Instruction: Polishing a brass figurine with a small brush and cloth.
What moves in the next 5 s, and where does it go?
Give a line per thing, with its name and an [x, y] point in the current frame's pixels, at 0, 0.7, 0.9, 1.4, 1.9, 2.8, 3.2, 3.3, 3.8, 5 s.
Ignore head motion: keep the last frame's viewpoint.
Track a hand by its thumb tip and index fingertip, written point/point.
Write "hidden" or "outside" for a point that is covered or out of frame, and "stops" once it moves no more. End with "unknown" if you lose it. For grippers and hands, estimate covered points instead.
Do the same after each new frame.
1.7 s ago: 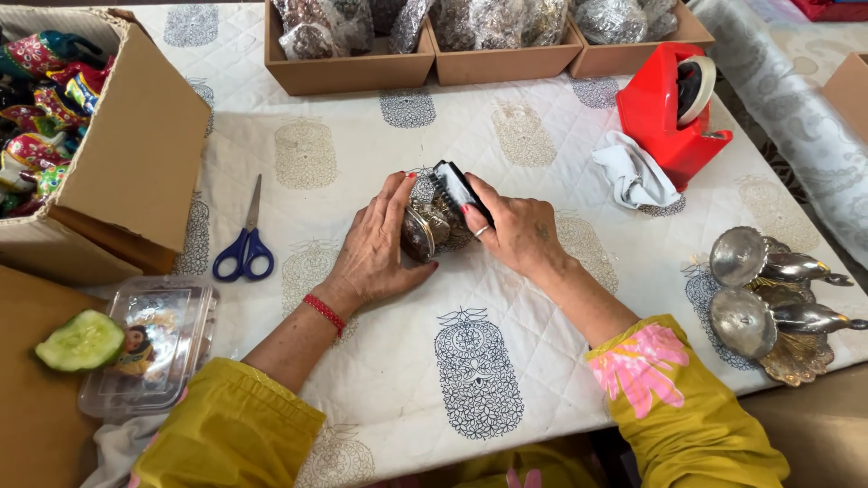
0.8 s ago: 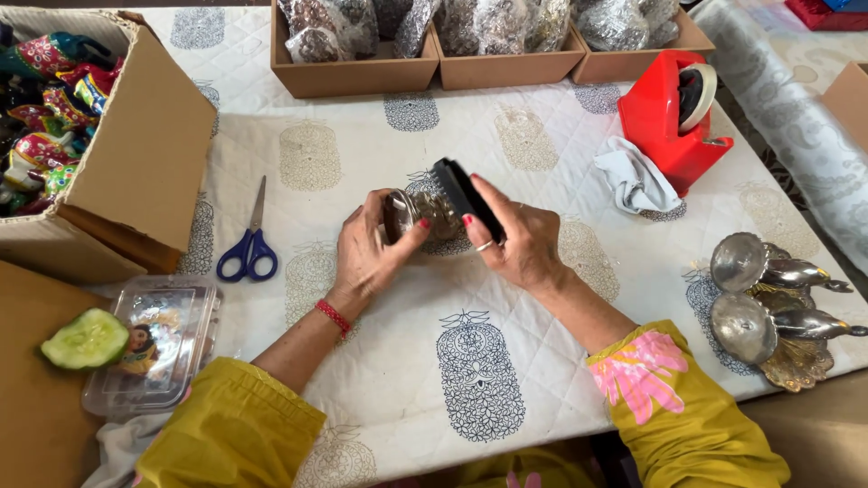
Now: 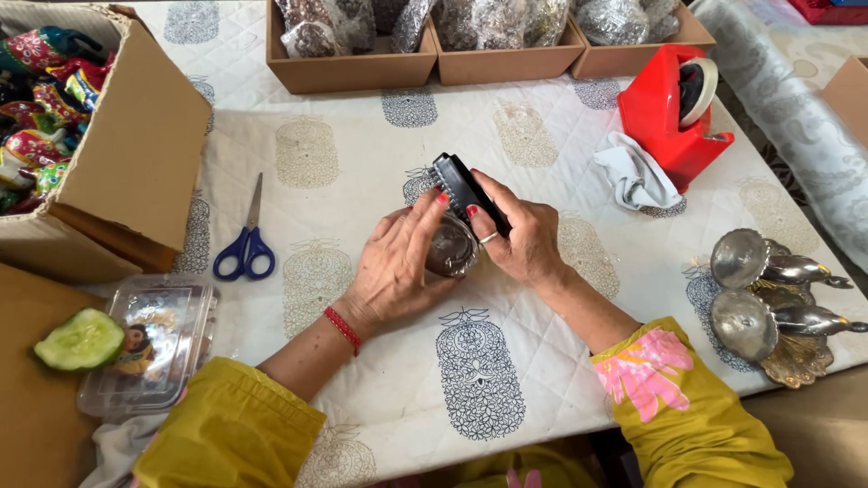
brass figurine: [450, 241] [424, 215] [446, 235] [449, 241] [448, 238] [434, 221] [428, 221] [423, 217] stops
small black brush: [468, 194] [462, 209] [471, 199] [467, 197] [467, 196] [468, 196] [464, 203] [455, 215] [454, 212] [456, 205]
left hand: [452, 271]/[432, 186] [444, 256]/[390, 161] [451, 272]/[422, 178] [454, 276]/[439, 191] [457, 275]/[439, 188] [444, 260]/[418, 175] [442, 266]/[418, 181] [442, 260]/[404, 182] [427, 256]/[414, 184] [442, 243]/[397, 179]
right hand: [472, 209]/[478, 169] [467, 221]/[468, 181] [473, 215]/[476, 175] [470, 213]/[473, 175] [471, 213]/[475, 174] [471, 211]/[472, 172] [467, 215]/[470, 178] [460, 228]/[461, 188] [459, 229]/[459, 188] [460, 225]/[463, 181]

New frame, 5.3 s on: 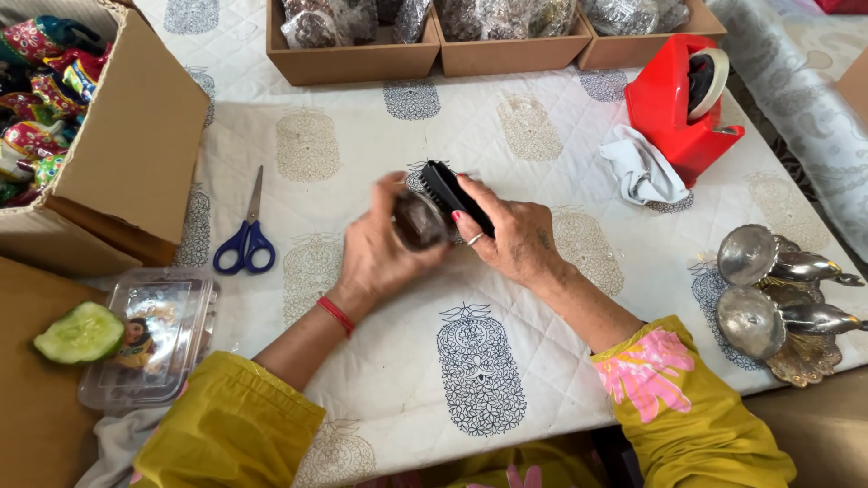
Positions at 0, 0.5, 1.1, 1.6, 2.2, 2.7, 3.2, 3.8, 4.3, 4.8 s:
brass figurine: [420, 217] [420, 215] [418, 210] [417, 207] [428, 218] [436, 228] [428, 222] [412, 184] [430, 224] [429, 223]
left hand: [442, 244]/[405, 174] [445, 242]/[404, 173] [439, 238]/[397, 170] [439, 234]/[404, 175] [434, 247]/[417, 181] [443, 250]/[421, 183] [440, 244]/[408, 178] [423, 219]/[381, 169] [437, 252]/[417, 170] [437, 252]/[413, 167]

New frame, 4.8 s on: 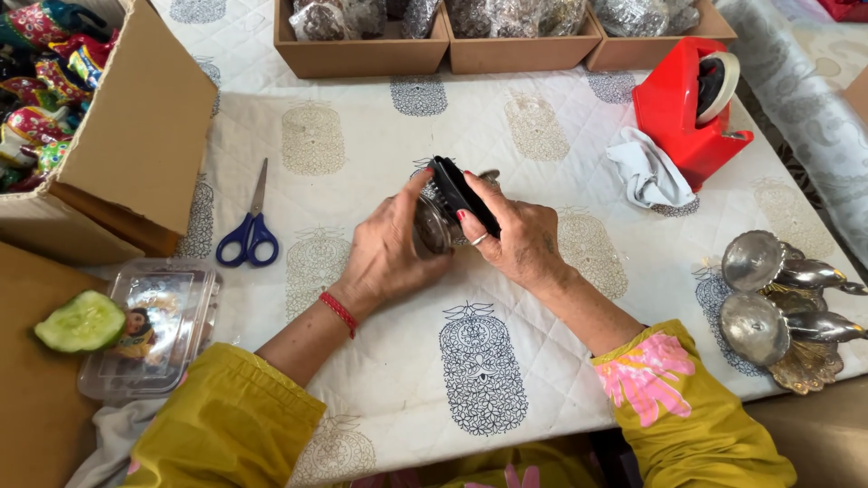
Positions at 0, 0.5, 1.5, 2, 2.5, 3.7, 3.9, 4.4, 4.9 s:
brass figurine: [435, 221] [429, 199] [451, 220] [452, 220] [447, 221] [451, 219] [455, 221] [455, 226] [410, 196]
small black brush: [464, 197] [461, 196] [477, 183] [485, 184] [475, 190] [546, 165] stops
left hand: [443, 251]/[422, 165] [436, 240]/[417, 162] [455, 253]/[411, 164] [459, 258]/[415, 166] [459, 257]/[413, 165] [458, 252]/[426, 193] [461, 263]/[434, 198] [466, 276]/[434, 175] [438, 227]/[392, 163]
right hand: [462, 215]/[469, 172] [463, 213]/[469, 172] [476, 200]/[484, 164] [485, 198]/[494, 163] [475, 209]/[479, 173] [487, 202]/[492, 197] [480, 204]/[481, 192] [477, 205]/[485, 168] [468, 215]/[468, 197]

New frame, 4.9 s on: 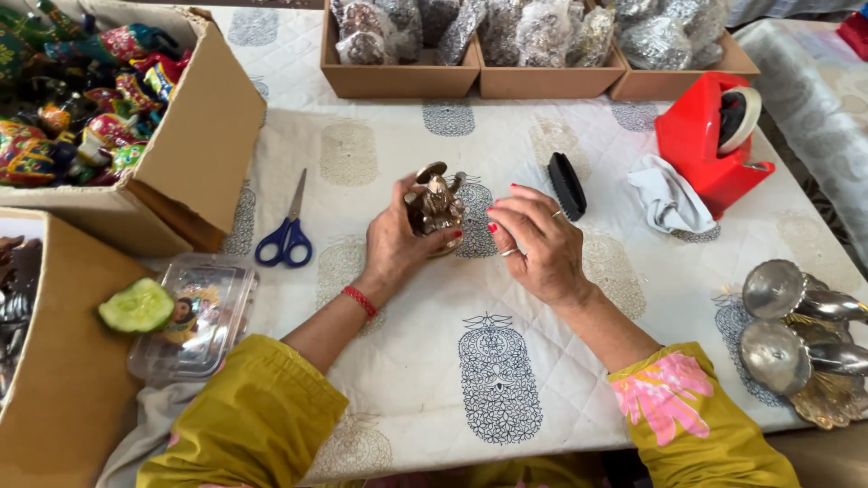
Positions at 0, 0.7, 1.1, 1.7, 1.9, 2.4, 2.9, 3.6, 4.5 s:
brass figurine: [437, 207] [432, 208] [432, 208] [437, 213] [431, 210] [463, 230] [461, 229] [466, 229] [454, 212]
small black brush: [566, 186] [566, 186] [566, 186] [566, 186] [560, 183] [487, 206] [467, 235] [478, 228] [478, 236]
left hand: [462, 238]/[421, 177] [489, 267]/[476, 268] [490, 262]/[479, 256] [467, 233]/[433, 189] [449, 217]/[405, 174] [467, 240]/[451, 207] [467, 251]/[449, 207] [471, 256]/[451, 208] [461, 258]/[441, 189]
right hand: [491, 226]/[492, 209] [470, 310]/[466, 311] [463, 307]/[465, 300] [519, 208]/[524, 191] [553, 196]/[573, 166] [507, 212]/[501, 188] [505, 227]/[478, 213] [522, 212]/[495, 204] [510, 230]/[487, 221]

